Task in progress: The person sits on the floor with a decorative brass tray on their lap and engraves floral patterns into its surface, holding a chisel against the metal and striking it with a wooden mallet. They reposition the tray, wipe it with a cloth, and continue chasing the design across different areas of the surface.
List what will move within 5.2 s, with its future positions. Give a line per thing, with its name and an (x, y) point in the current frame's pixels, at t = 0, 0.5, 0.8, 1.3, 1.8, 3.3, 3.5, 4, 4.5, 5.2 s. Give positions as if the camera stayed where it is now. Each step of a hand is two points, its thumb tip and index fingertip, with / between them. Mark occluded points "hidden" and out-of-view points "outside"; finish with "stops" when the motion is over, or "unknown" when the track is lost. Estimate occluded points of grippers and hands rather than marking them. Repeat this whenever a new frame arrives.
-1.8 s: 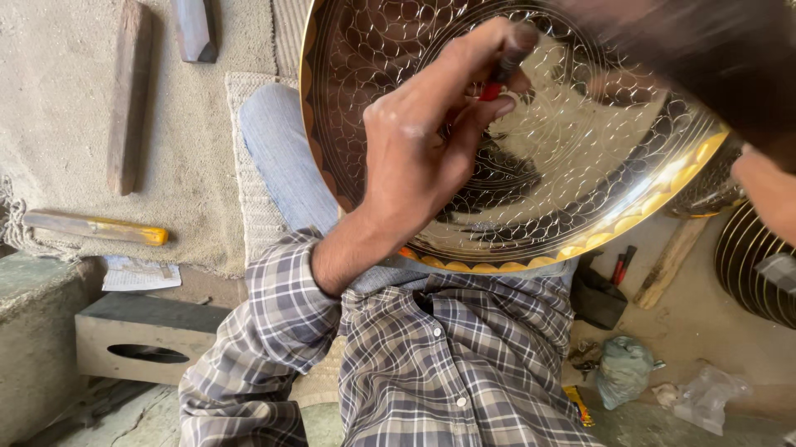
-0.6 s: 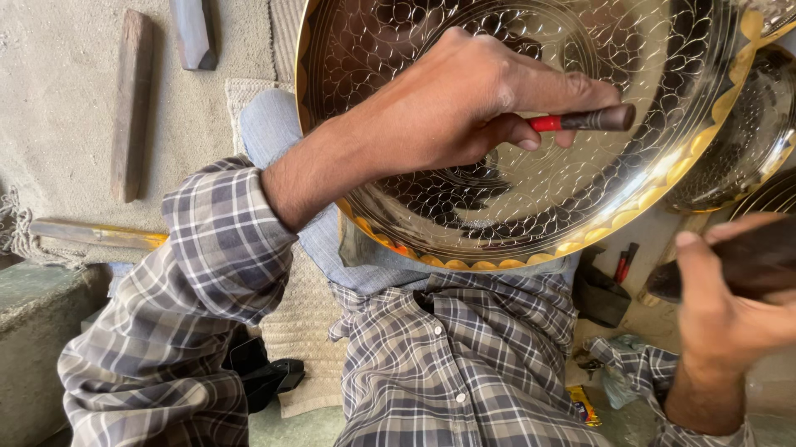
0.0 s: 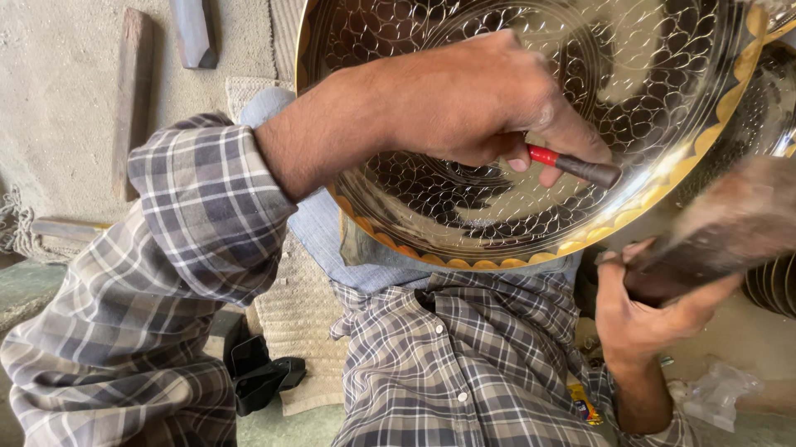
metal chisel with red band: (567, 163) (590, 146) (585, 164) (581, 150) (494, 63) (573, 175) (577, 77) (528, 72) (497, 81) (528, 80)
dark wooden mallet: (715, 236) (670, 227) (701, 293) (732, 239) (714, 110) (677, 215) (711, 191) (740, 110) (764, 43) (710, 72)
left hand: (528, 180)/(588, 165) (545, 162)/(620, 137) (543, 181)/(616, 168) (537, 155)/(603, 144) (514, 93)/(498, 26) (544, 185)/(604, 172) (549, 99)/(609, 53) (520, 102)/(533, 44) (506, 101)/(502, 52) (525, 104)/(539, 54)
right hand: (625, 256)/(727, 254) (616, 259)/(711, 251) (635, 277)/(767, 292) (647, 260)/(786, 248) (715, 191)/(742, 151) (638, 243)/(744, 245) (653, 237)/(755, 218) (749, 186)/(757, 195) (719, 115)/(721, 108) (721, 158)/(728, 155)

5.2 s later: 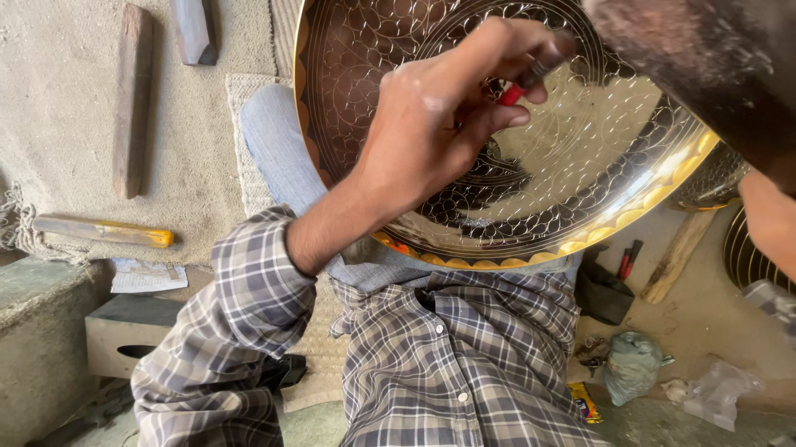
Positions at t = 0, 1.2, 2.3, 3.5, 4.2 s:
metal chisel with red band: (530, 77) (564, 166) (566, 115) (498, 60) (568, 120)
dark wooden mallet: (715, 68) (713, 213) (758, 143) (706, 58) (730, 131)
left hand: (527, 102)/(541, 50) (527, 180)/(561, 164) (518, 115)/(597, 89) (515, 88)/(518, 27) (531, 122)/(598, 100)
right hand: (725, 156)/(732, 152) (635, 242)/(742, 237) (684, 212)/(764, 155) (731, 146)/(745, 131) (690, 222)/(735, 197)

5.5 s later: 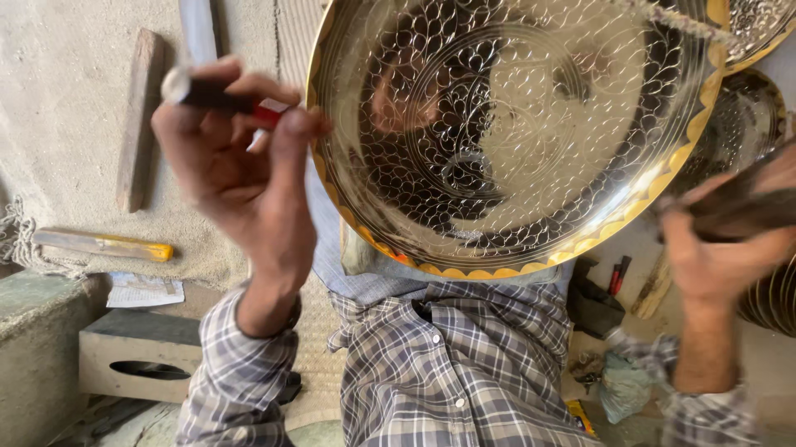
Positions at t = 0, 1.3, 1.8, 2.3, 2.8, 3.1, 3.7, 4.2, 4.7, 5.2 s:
engraved brass tray with scalloped rim: (516, 93) (516, 93) (516, 93) (497, 106) outside outside outside (773, 21) stops
engraved brass tray with scalloped rim: (736, 130) (736, 130) (736, 130) (736, 130) (736, 130) (736, 130) (736, 130) (703, 150) (715, 144) outside
metal chisel with red band: (230, 102) (279, 220) (306, 231) (336, 243) (376, 210) (378, 217) (367, 232) (363, 232) (367, 221) (380, 217)
dark wooden mallet: (740, 209) (589, 287) stops
thin twisted rope: (678, 19) outside (441, 281) (425, 293) (443, 283) stops
left hand: (296, 112)/(245, 84) (317, 208)/(309, 202) (359, 211)/(328, 185) (364, 208)/(352, 202) (387, 199)/(378, 184) (390, 198)/(379, 189) (382, 205)/(372, 202) (376, 202)/(368, 201) (384, 195)/(376, 195) (385, 204)/(383, 195)
right hand: (673, 213)/(687, 209) outside (551, 288)/(566, 270) (680, 120)/(633, 71) outside outside outside (716, 190)/(702, 195) (743, 185)/(709, 172) (790, 236)/outside

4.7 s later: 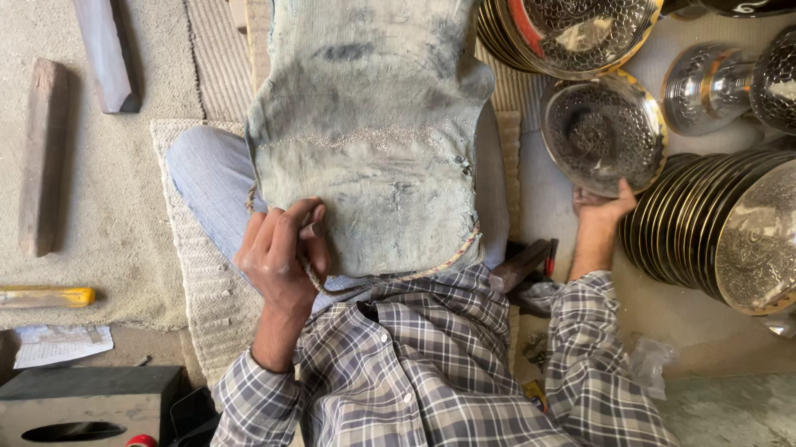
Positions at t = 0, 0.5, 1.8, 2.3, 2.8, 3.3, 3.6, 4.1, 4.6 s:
engraved brass tray with scalloped rim: (603, 132) (669, 172) (381, 132) (356, 111) (367, 105) (393, 123) (444, 110) (430, 128) (430, 92)
metal chisel with red band: (307, 232) (319, 227) hidden hidden hidden (241, 215) (264, 211) (263, 220) (216, 185)
dark grey cloth: (535, 296) (535, 296) hidden (535, 292) (572, 313) (509, 68) (402, 102) (554, 41) (516, 164)
left hand: (321, 205)/(313, 205) (323, 214)/(320, 205) (222, 222)/(263, 180) (195, 225)/(238, 170) (202, 208)/(255, 167) (253, 221)/(291, 157) (276, 223)/(305, 159) (263, 219)/(310, 158) (209, 177)/(261, 122)
right hand: (638, 168)/(612, 160) (675, 204)/(714, 204) (596, 171)/(547, 137) (530, 273)/(549, 230) (578, 308)/(577, 280) (480, 130)/(513, 92) (364, 165)/(390, 155) (525, 118)/(531, 102) (525, 239)/(502, 201)

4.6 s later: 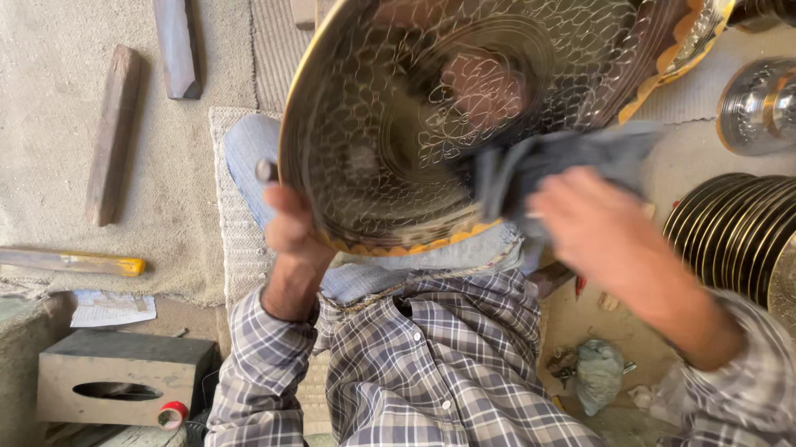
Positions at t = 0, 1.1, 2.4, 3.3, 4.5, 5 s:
engraved brass tray with scalloped rim: (479, 93) (456, 91) (481, 93) (484, 90) (492, 84) (488, 83)
metal chisel with red band: (266, 171) (440, 267) (518, 161) (514, 147) (516, 137) (510, 143)
dark grey cloth: (560, 171) (562, 248) stops
left hand: (261, 163)/(311, 114) (418, 223)/(426, 192) (316, 127)/(296, 84) (311, 110)/(292, 68) (314, 85)/(299, 38) (307, 79)/(316, 39)
right hand: (562, 248)/(540, 208) (425, 280)/(415, 274) (474, 168)/(477, 164) (468, 163)/(474, 158) (473, 165)/(483, 161) (467, 164)/(477, 162)

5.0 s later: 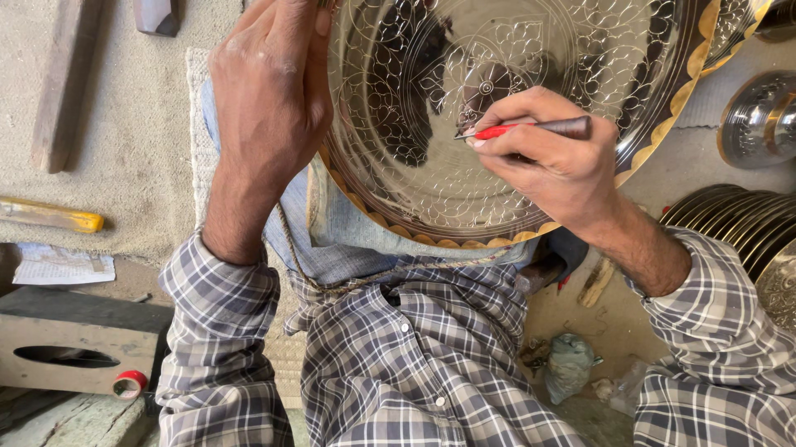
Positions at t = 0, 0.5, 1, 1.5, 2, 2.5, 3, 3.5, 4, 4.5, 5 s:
engraved brass tray with scalloped rim: (510, 60) (513, 58) (516, 58) (516, 60) (505, 66) (497, 68) (497, 70) stops
metal chisel with red band: (525, 129) (526, 134) (534, 136) (539, 135) (623, 229) (544, 403) (574, 188) (575, 169) (575, 171) (572, 174) (568, 187)
left hand: (308, 27)/outside (307, 27)/outside (311, 28)/(327, 1) (314, 27)/outside (311, 66)/(301, 20) (301, 120)/(288, 100) (342, 200)/(329, 215) (299, 98)/(294, 62) (296, 104)/(295, 73) stops
right hand: (475, 147)/(487, 147) (480, 160)/(491, 157) (496, 175)/(499, 163) (510, 188)/(507, 171) (552, 236)/(572, 212) (522, 410)/(527, 363) (527, 170)/(535, 177) (520, 154)/(532, 162) (519, 155)/(534, 166) (516, 159)/(533, 168) (515, 167)/(531, 178)

